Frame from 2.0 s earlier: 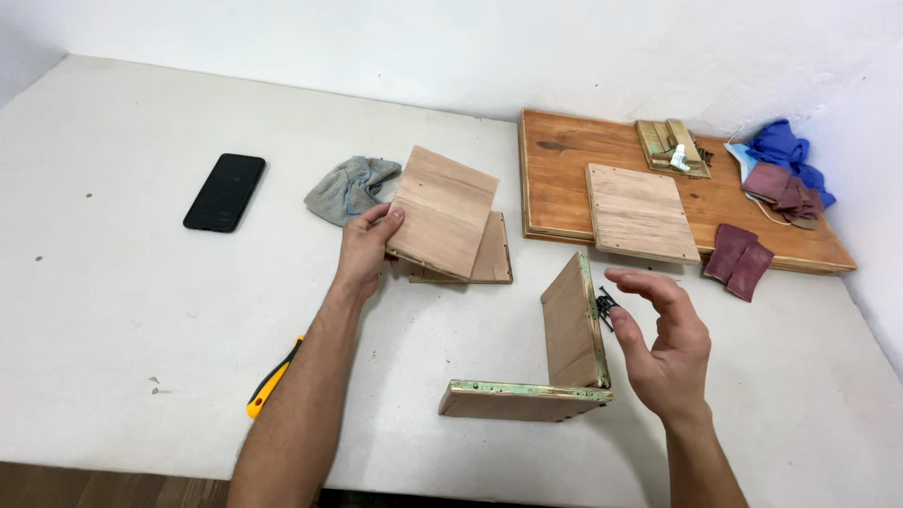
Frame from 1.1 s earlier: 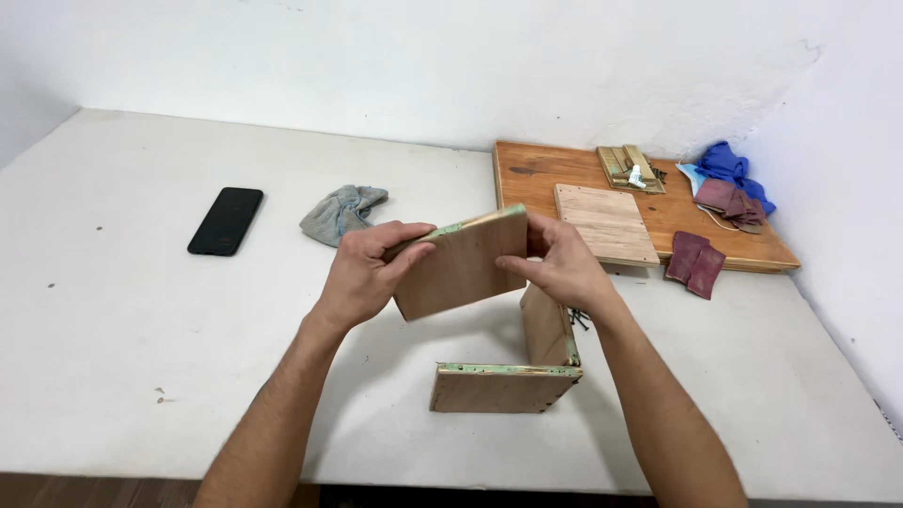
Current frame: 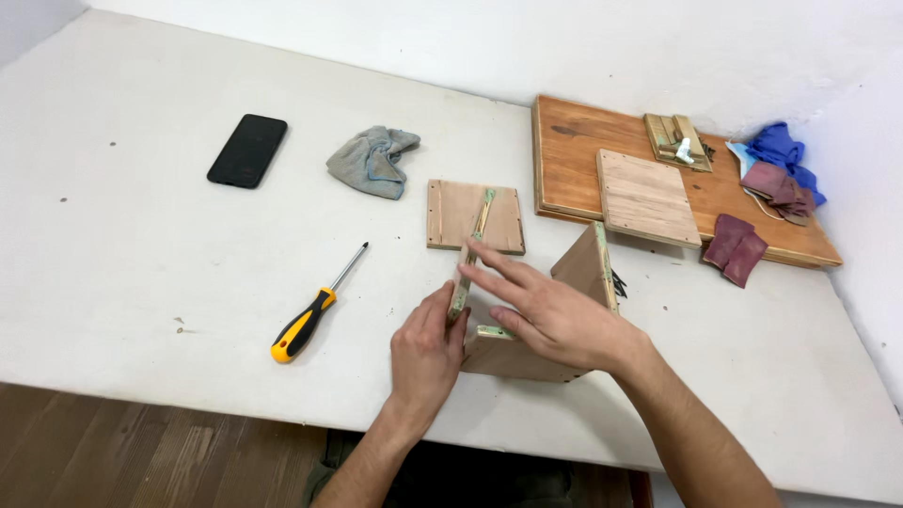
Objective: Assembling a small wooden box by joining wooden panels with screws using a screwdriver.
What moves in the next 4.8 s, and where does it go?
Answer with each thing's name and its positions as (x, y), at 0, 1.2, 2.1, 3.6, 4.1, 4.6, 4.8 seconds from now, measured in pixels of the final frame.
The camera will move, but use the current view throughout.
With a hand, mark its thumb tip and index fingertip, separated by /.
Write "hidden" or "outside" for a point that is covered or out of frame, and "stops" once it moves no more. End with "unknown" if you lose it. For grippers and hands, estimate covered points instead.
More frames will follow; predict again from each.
plywood panel with green edge: (471, 254) (473, 265) (473, 278) (480, 300) (494, 230) (505, 218) (498, 216)
L-shaped plywood assembly: (587, 289) (587, 289) (587, 289) (610, 297) (635, 304) (652, 308) (642, 311)
left hand: (462, 309)/(453, 282) (485, 359)/(466, 303) (499, 208)/(496, 214) (568, 207)/(574, 196) (605, 280)/(623, 281) (615, 272)/(612, 281) (615, 263)/(612, 274)
right hand: (495, 305)/(456, 264) (477, 347)/(467, 285) (478, 359)/(467, 279) (475, 369)/(469, 308) (490, 355)/(472, 344) (495, 337)/(479, 328) (492, 348)/(461, 316)

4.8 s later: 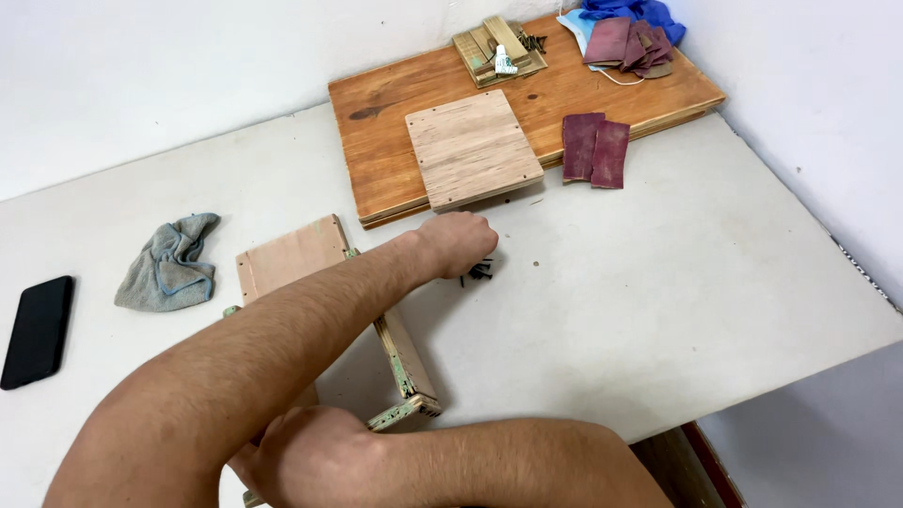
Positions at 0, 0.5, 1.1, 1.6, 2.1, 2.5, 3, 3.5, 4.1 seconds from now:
plywood panel with green edge: (237, 316) (270, 387) (239, 427) (232, 423) (234, 416) (237, 419) (239, 420) (234, 416) (231, 421)
L-shaped plywood assembly: (402, 370) (389, 358) (346, 383) (334, 371) (334, 364) stops
small bunch of black screws: hidden (450, 223) (103, 436) (167, 438) (211, 440) (202, 452) (190, 468) stops
black screw: hidden hidden hidden hidden hidden (192, 456) outside outside outside
left hand: (460, 246)/(466, 257) (430, 218)/(430, 228) (103, 441)/(115, 441) (206, 436)/(220, 438) (180, 455)/(203, 454) (149, 497)/(154, 475) outside outside outside
right hand: (277, 482)/(246, 451) (284, 490)/(232, 432) outside/(267, 469) outside/(265, 457) outside/(269, 451) outside/(269, 448) (291, 506)/(265, 443) (296, 503)/(269, 455) (288, 505)/(268, 458)

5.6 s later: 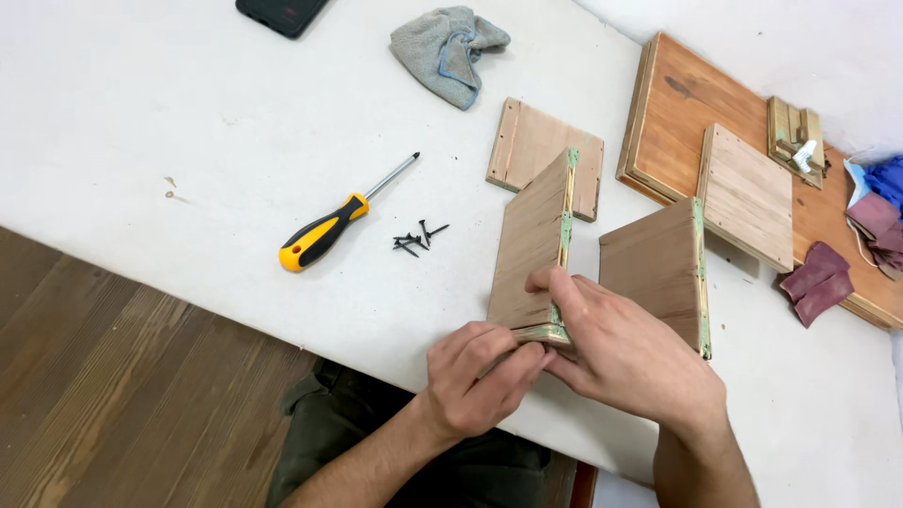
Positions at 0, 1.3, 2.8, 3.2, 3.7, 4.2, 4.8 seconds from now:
L-shaped plywood assembly: (659, 271) (675, 284) (678, 283) (678, 280) stops
yellow and black screwdriver: (348, 213) (438, 459) (458, 457) (466, 460) (491, 476) (495, 474) (479, 469)
black screw: (547, 350) (532, 341) (523, 324) (519, 321) (526, 333) stops
left hand: (547, 352)/(537, 348) outside/(423, 450) (416, 469)/(478, 476) (429, 482)/(477, 481) outside/(489, 502) (498, 493)/(478, 483) (459, 456)/(499, 460)

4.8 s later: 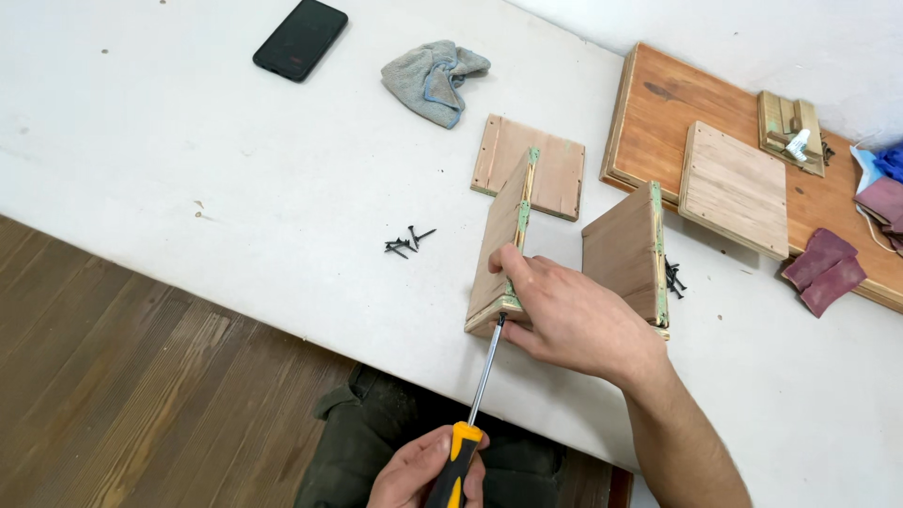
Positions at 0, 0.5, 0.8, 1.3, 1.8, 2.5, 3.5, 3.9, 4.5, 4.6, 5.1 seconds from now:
plywood panel with green edge: (505, 231) (505, 232) (504, 231) (503, 232) (503, 232) (502, 231) (496, 234) (507, 210) (502, 207) (500, 207) (496, 214)
L-shaped plywood assembly: (628, 254) (627, 255) (626, 255) (625, 253) (625, 252) (625, 251) (619, 248) (635, 252) (626, 247) (623, 246) (608, 240)
yellow and black screwdriver: (463, 443) (471, 445) (474, 448) (468, 450) (470, 444) (468, 450) (273, 257) (318, 199) stops
black screw: (502, 317) (502, 320) (503, 321) (503, 321) (502, 324) (502, 324) (500, 297) (500, 286) stops
black screw: hidden hidden hidden hidden hidden hidden (422, 233) (422, 233) (422, 233) (424, 228) (418, 191)
left hand: (447, 434)/(487, 440) (467, 450)/(489, 462) (459, 431)/(504, 453) (459, 430)/(492, 459) (486, 435)/(494, 437) (462, 430)/(500, 444) (317, 229)/(322, 220) (336, 186)/(355, 167) (404, 229)/(412, 230) (403, 226)/(409, 227) (423, 272)/(430, 264)
right hand: (503, 325)/(503, 282) (502, 326)/(501, 284) (500, 325)/(501, 284) (502, 329)/(503, 286) (502, 332)/(502, 286) (499, 329)/(501, 286) (500, 333)/(505, 290) (497, 293)/(505, 254) (496, 301)/(500, 255) (498, 301)/(501, 258) (494, 312)/(498, 260)

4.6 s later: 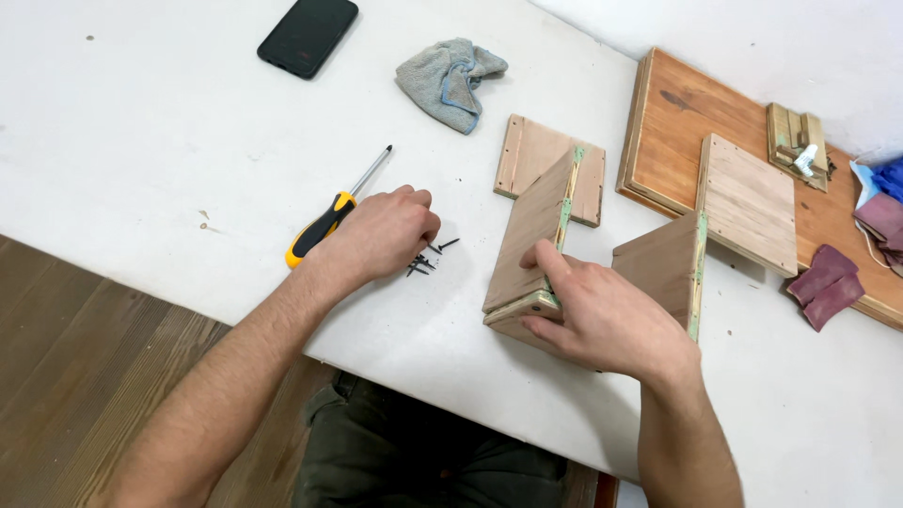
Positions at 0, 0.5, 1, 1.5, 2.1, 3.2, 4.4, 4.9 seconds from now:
L-shaped plywood assembly: (666, 277) (649, 270) (648, 273) (645, 271) (644, 272) (650, 270) (659, 275) (663, 276)
black screw: hidden (471, 283) (484, 319) (478, 321) (490, 337) (528, 335) stops
black screw: (449, 244) (479, 217) stops
left hand: (423, 239)/(428, 239) (455, 296)/(462, 287) (480, 324)/(482, 322) (476, 325)/(480, 324) (483, 343)/(484, 345) (529, 344)/(522, 348) (530, 345)/(517, 340) (530, 348)/(536, 358)

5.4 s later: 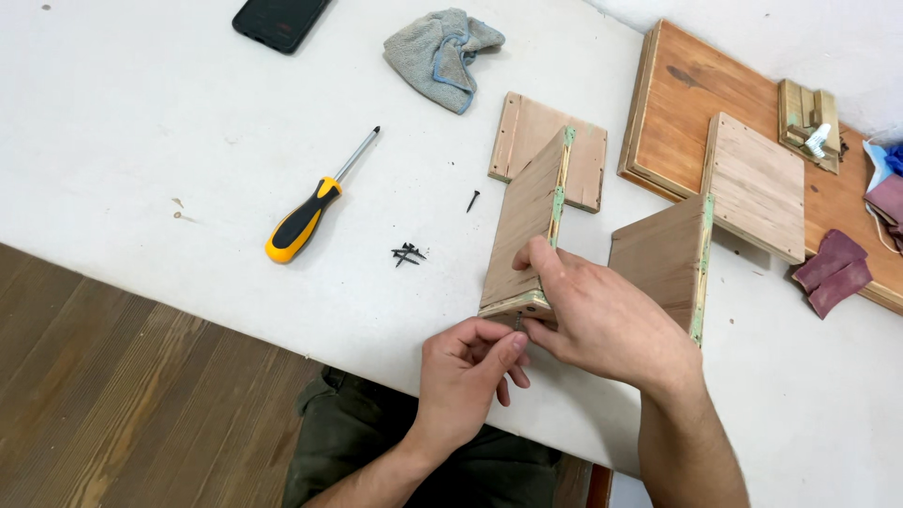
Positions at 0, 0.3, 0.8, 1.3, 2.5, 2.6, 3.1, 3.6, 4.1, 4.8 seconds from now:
L-shaped plywood assembly: (665, 264) (665, 262) (667, 263) (668, 263) (679, 270) (677, 270) (677, 270) (681, 275) (663, 270) (671, 285)
yellow and black screwdriver: (322, 196) (322, 196) (322, 196) (322, 196) (322, 196) (322, 196) (322, 196) (318, 197) (413, 411) (450, 308)
left hand: (521, 333)/(520, 351) (514, 330)/(509, 342) (517, 333)/(513, 343) (519, 330)/(516, 326) (531, 327)/(513, 345) (515, 308)/(528, 351) (522, 319)/(523, 345) (307, 238)/(289, 208) (396, 453)/(405, 408) (467, 323)/(479, 300)

